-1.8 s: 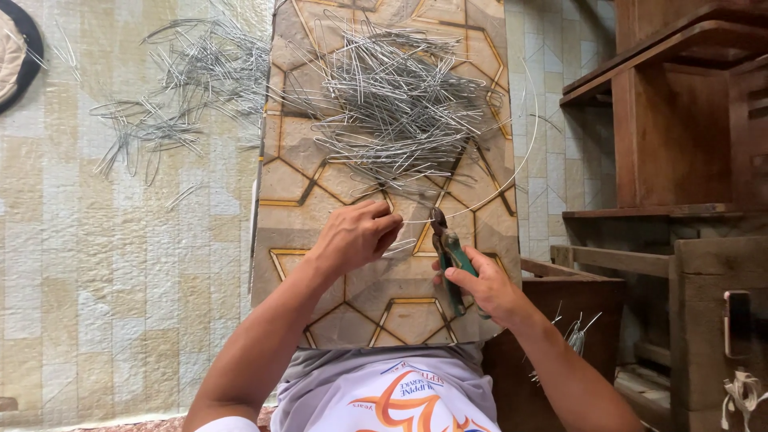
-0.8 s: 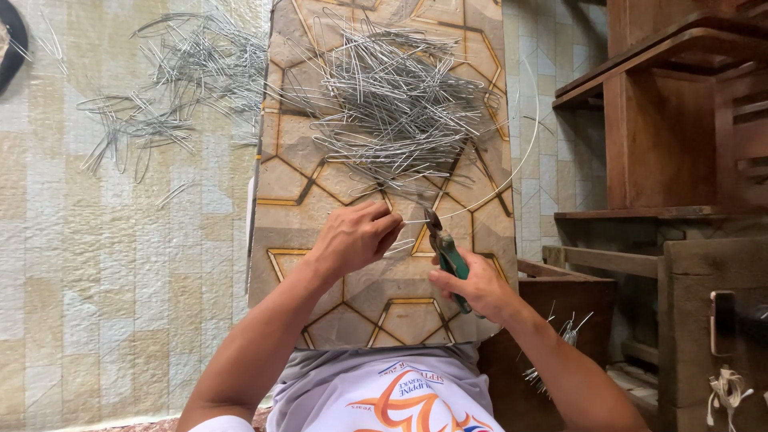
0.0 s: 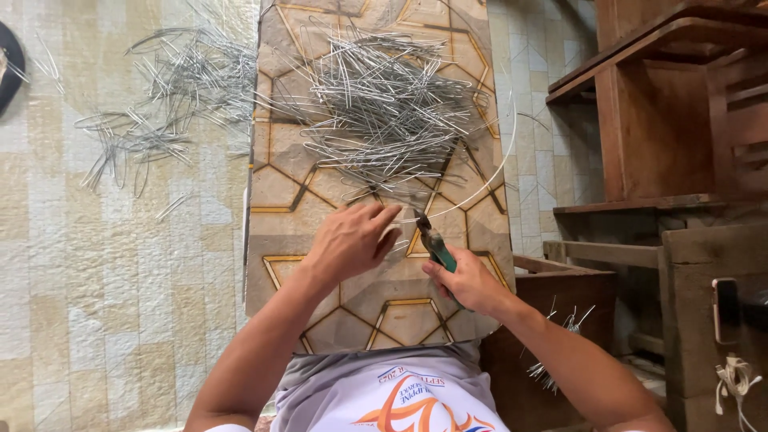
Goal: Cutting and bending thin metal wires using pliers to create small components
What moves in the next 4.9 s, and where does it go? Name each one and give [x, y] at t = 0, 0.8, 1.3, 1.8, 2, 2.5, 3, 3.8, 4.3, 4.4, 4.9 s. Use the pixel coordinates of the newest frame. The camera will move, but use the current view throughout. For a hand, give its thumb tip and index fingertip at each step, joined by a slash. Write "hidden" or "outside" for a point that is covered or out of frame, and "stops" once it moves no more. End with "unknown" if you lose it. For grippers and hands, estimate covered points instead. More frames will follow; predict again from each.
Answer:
green-handled cutting pliers: [437, 248] [435, 254] [450, 283] [449, 295] stops
long thin metal wire: [503, 166] [505, 164] [501, 153] [509, 183] [508, 179] [503, 185] [503, 202] [524, 202] [525, 199] [538, 188] [544, 185]
short straight wire piece: [404, 221] [353, 230] [349, 221] [367, 252] [381, 268] stops
left hand: [394, 230]/[398, 213] [422, 235]/[439, 230] [419, 234]/[437, 222] [435, 278]/[454, 275] [465, 236]/[469, 198] [427, 249]/[420, 253] [382, 233]/[384, 232] [372, 236]/[385, 225] [380, 236]/[378, 235] [387, 234]/[385, 232] [379, 232]/[381, 233]
right hand: [422, 263]/[434, 281] [424, 264]/[439, 271] [446, 301]/[457, 272] [471, 251]/[452, 242] [466, 249]/[447, 241] [440, 248]/[434, 248] [412, 232]/[400, 224] [412, 234]/[397, 232] [416, 241]/[394, 230] [413, 238]/[395, 226] [417, 236]/[398, 225]

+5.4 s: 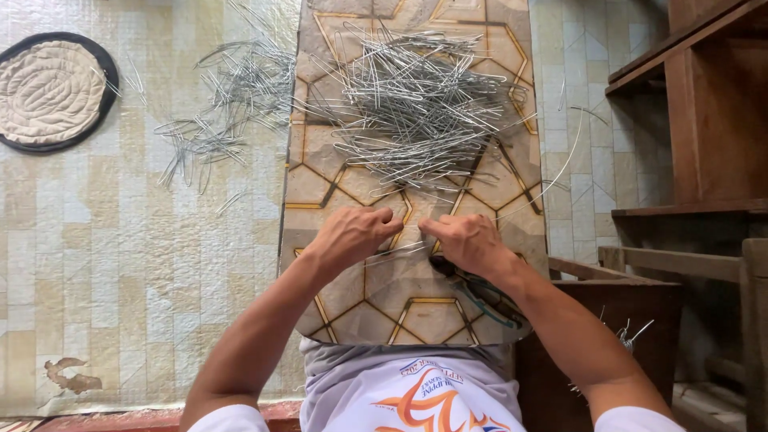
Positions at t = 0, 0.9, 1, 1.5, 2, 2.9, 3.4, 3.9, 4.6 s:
long thin metal wire: [552, 184] [560, 196] [557, 196] [532, 204] [518, 197] [504, 209] [496, 200] [493, 207] [488, 201]
left hand: [384, 229]/[388, 229] [401, 229]/[399, 230] [409, 236]/[407, 236] [371, 236]/[380, 233] [378, 243]/[382, 240] [366, 251]/[353, 256] [354, 251]/[346, 257] [380, 255]/[375, 255] [385, 252]/[382, 252]
right hand: [442, 232]/[418, 227] [450, 233]/[437, 233] [439, 235]/[429, 233] [411, 234]/[393, 231] [406, 242]/[395, 242] [411, 245]/[401, 250] [415, 241]/[400, 241] [411, 244]/[398, 248] [417, 238]/[417, 244]

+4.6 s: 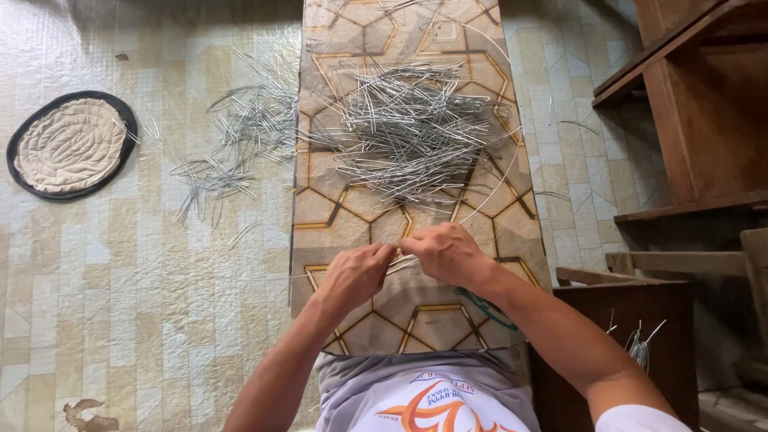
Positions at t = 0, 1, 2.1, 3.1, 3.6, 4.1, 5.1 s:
long thin metal wire: [479, 208] [491, 215] [454, 238] [453, 236] [441, 232] [434, 230] [421, 245]
left hand: [387, 263]/[384, 263] [378, 250]/[384, 248] [380, 257]/[386, 253] [363, 254]/[374, 248] [359, 250]/[370, 246] [345, 250]/[356, 247] [393, 252]/[403, 248]
right hand: [415, 248]/[416, 254] [419, 235]/[403, 238] [425, 247]/[419, 249] [429, 244]/[424, 252] [440, 236]/[438, 246] [446, 235]/[445, 245] [436, 249]/[435, 257]

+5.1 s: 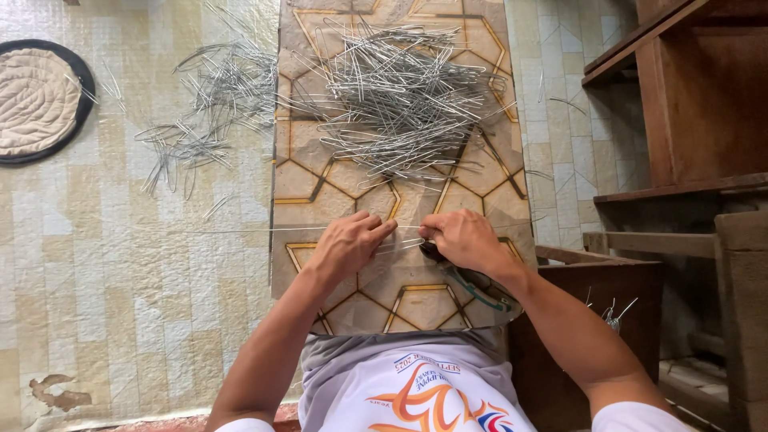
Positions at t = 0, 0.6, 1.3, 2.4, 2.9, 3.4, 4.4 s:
long thin metal wire: [410, 227] [395, 219] [371, 212] [364, 245] [393, 234] [399, 248] [386, 245]
left hand: [381, 233]/[392, 229] [364, 226]/[382, 217] [335, 215]/[340, 213] [343, 244]/[351, 246] [394, 243]/[403, 235] [396, 247]/[401, 248] [394, 258]/[404, 255]
right hand: [426, 232]/[424, 239] [437, 225]/[437, 232] [471, 218]/[456, 210] [495, 247]/[455, 239] [474, 241]/[435, 223] [476, 258]/[437, 235] [486, 264]/[453, 246]

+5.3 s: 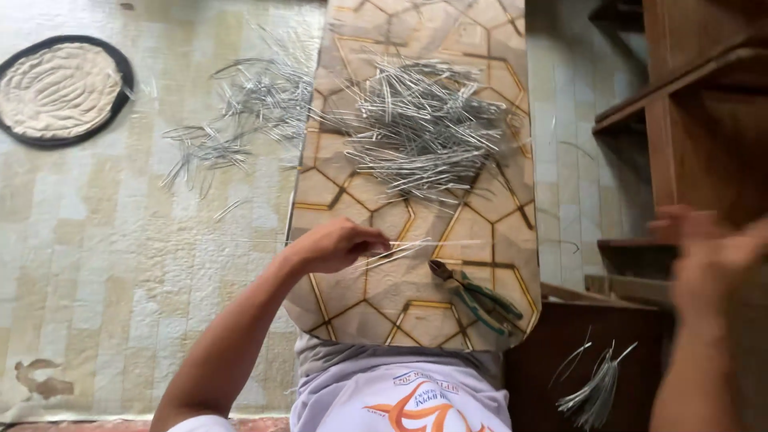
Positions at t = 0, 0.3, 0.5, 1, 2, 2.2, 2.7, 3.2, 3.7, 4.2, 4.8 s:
long thin metal wire: [402, 242] [407, 226] [415, 236] [412, 237] [377, 218] [400, 228] [380, 198] [353, 206] [306, 221] [317, 232] [335, 208]
left hand: [382, 246]/[390, 249] [381, 230]/[389, 233] [389, 241]/[396, 243] [385, 245]/[390, 244] [352, 217]/[354, 213] [401, 240]/[409, 229] [352, 214]/[367, 204] [330, 216]/[340, 212] [312, 224]/[327, 221] [309, 230]/[332, 232] [304, 206]/[322, 205]
right hand: [698, 207]/[760, 197] [700, 261]/[752, 240] [551, 247]/[566, 223] [458, 239]/[443, 231] [535, 242]/[522, 231] [488, 248]/[474, 237] [513, 228]/[492, 217] [493, 255]/[473, 235] [489, 289]/[462, 269] [493, 336]/[461, 321] [513, 309]/[482, 286]

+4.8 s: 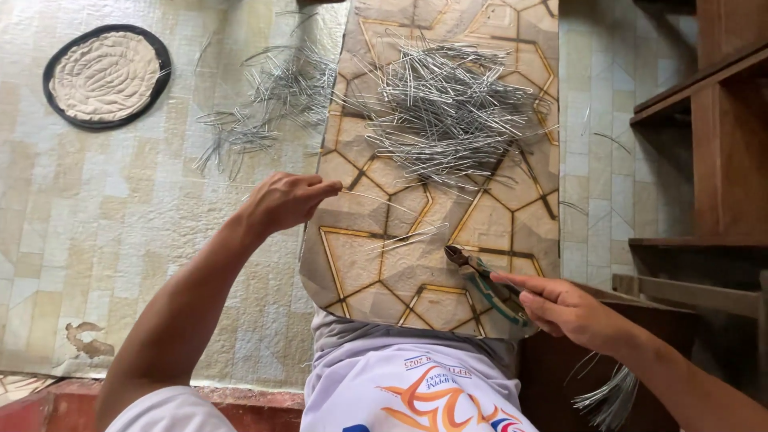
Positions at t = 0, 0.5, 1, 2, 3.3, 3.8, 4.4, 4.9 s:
long thin metal wire: [348, 192] [353, 197] [361, 193] [368, 231] [358, 255] [352, 256] [380, 221] [387, 199]
left hand: [319, 189]/[337, 189] [313, 195]/[345, 193] [332, 198]/[354, 195] [340, 223]/[366, 228] [360, 258]/[390, 263] [360, 262]/[381, 269] [335, 225]/[358, 217] [280, 204]/[297, 200]
right hand: [522, 299]/[492, 276] [510, 307]/[512, 288] [523, 270]/[515, 263] [528, 298]/[490, 285] [524, 301]/[483, 281] [529, 301]/[484, 285] [590, 261]/[560, 244] [704, 248]/[684, 231]

